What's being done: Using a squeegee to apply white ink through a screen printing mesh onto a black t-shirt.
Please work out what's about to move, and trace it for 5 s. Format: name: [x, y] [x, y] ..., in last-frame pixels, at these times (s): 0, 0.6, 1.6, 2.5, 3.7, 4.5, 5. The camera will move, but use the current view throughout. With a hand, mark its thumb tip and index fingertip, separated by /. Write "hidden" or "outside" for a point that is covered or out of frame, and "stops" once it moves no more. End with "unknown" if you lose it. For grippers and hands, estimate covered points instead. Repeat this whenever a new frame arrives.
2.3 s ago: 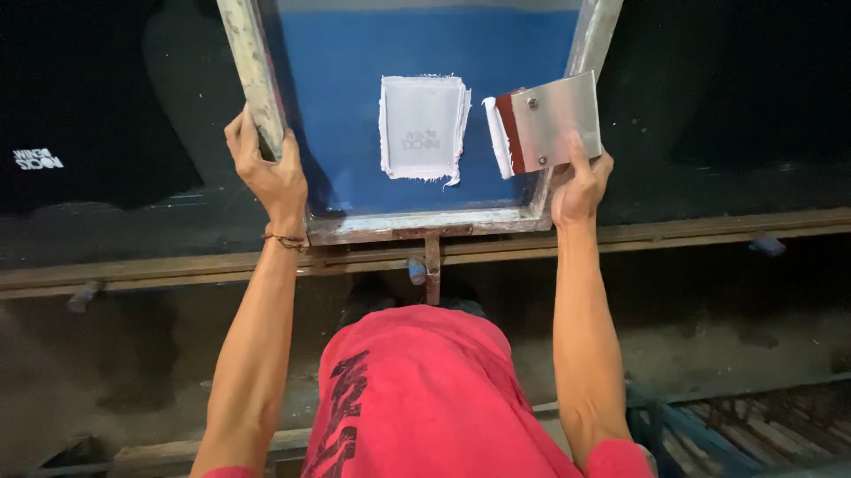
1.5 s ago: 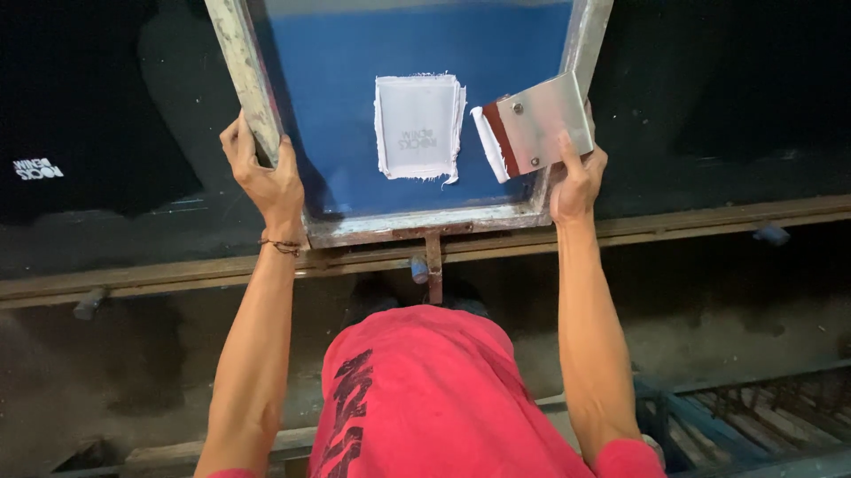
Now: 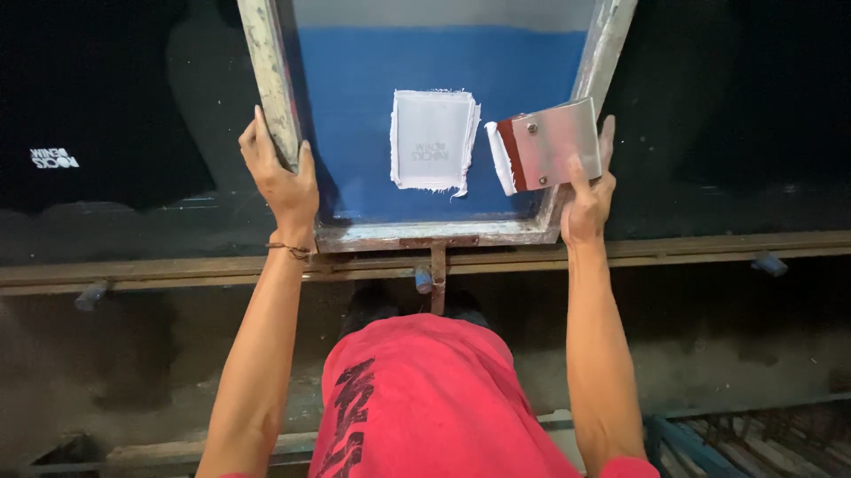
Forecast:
metal squeegee with red blade: [547, 146] [437, 138] [433, 192] [432, 211] [434, 181] [434, 202] [450, 198]
left hand: [301, 139]/[257, 104] [419, 153]/[421, 142] [413, 203]/[415, 199] [410, 222]/[410, 217] [413, 193]/[413, 189] [414, 216]/[413, 211] [404, 199]/[404, 183]
right hand: [563, 156]/[591, 121] [455, 153]/[458, 136] [465, 198]/[462, 191] [456, 227]/[457, 213] [462, 194]/[462, 184] [461, 217]/[457, 205] [463, 212]/[468, 202]

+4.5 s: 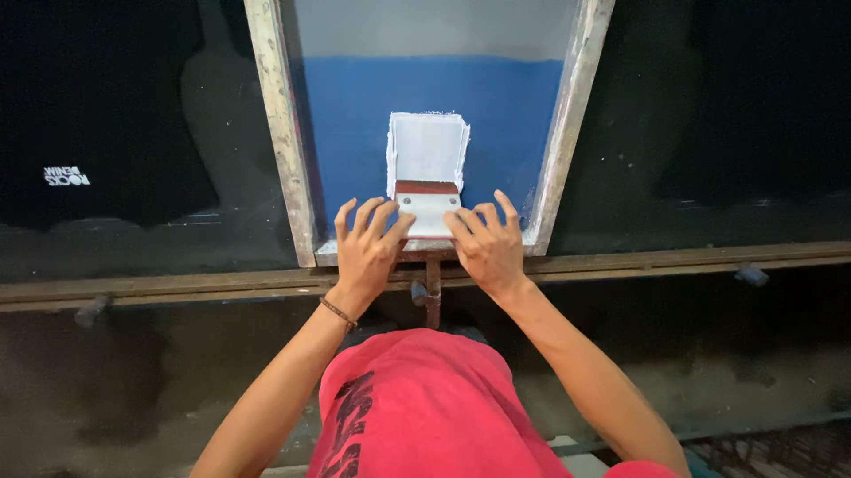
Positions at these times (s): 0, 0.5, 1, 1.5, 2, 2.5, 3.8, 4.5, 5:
metal squeegee with red blade: [428, 211] [443, 207] [521, 159] [530, 157] [534, 159] [535, 162] [531, 135] [535, 140] [536, 142]
left hand: [410, 224]/[408, 220] [400, 208]/[400, 193] [311, 153]/[265, 120] [302, 154]/[269, 123] [304, 155]/[271, 124] stops
right hand: [454, 226]/[450, 215] [455, 221]/[460, 211] [539, 180]/[538, 193] [548, 167]/[544, 166] [548, 161]/[544, 166] [554, 167]/[554, 156] [544, 147]/[544, 139] [551, 156]/[553, 145] [555, 156]/[554, 150]

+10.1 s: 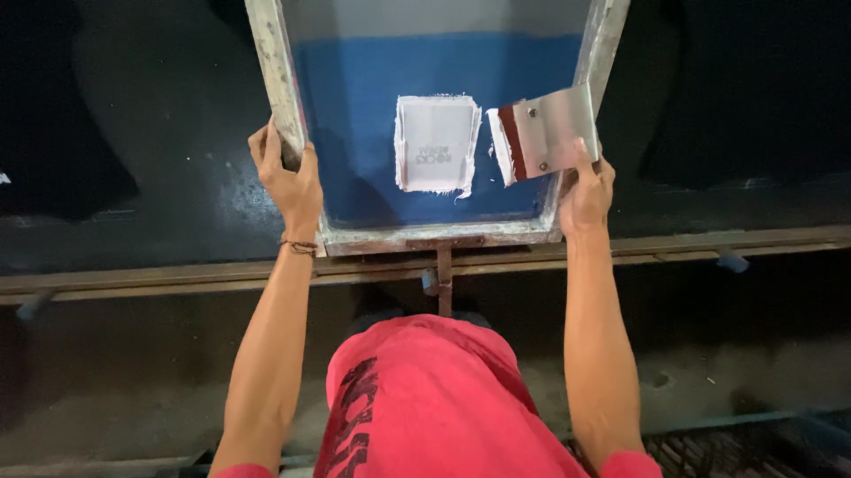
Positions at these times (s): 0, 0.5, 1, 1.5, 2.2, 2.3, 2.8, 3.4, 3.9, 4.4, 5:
metal squeegee with red blade: [545, 133] [547, 130] [472, 153] [438, 155] [434, 139] [432, 142] [433, 206] [433, 183] [432, 136] [432, 193] [493, 159]
left hand: [304, 140]/[273, 106] [304, 138]/[276, 104] [366, 148]/[331, 110] [410, 176]/[415, 165] [405, 154]/[406, 148] [405, 158]/[404, 155] [408, 215]/[405, 212] [407, 200]/[406, 196] [402, 148]/[403, 145] [405, 206]/[405, 205] [357, 166]/[337, 139]
right hand: [572, 135]/[566, 131] [574, 134]/[567, 133] [479, 161]/[488, 149] [459, 175]/[463, 162] [457, 148]/[462, 144] [456, 156]/[460, 149] [459, 213]/[460, 204] [458, 195]/[456, 191] [455, 147]/[464, 142] [455, 209]/[456, 200] [513, 173]/[518, 175]

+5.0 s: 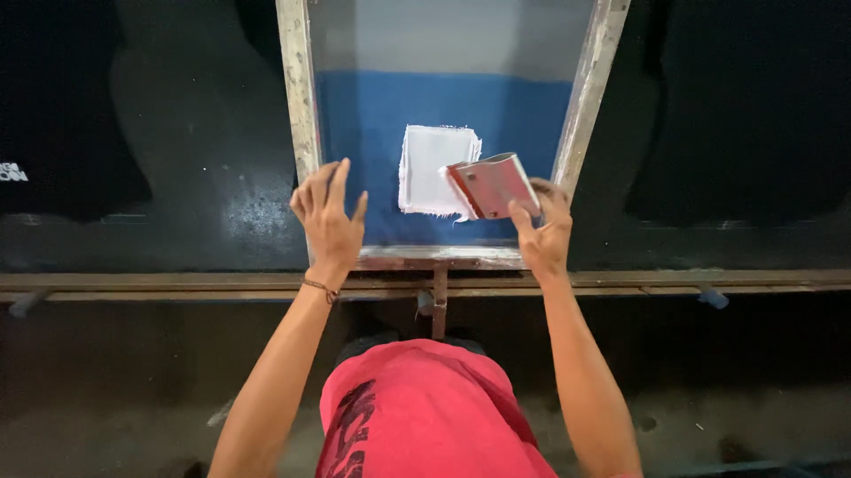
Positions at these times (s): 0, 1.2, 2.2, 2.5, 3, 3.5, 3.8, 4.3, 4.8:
metal squeegee with red blade: [493, 187] [548, 168] [543, 157] stops
left hand: [367, 186]/[351, 160] [312, 153]/[287, 122] stops
right hand: [511, 201]/[516, 203] [577, 171]/[563, 189] [567, 163]/[563, 170] [569, 161]/[565, 172] [570, 166]/[567, 175] stops

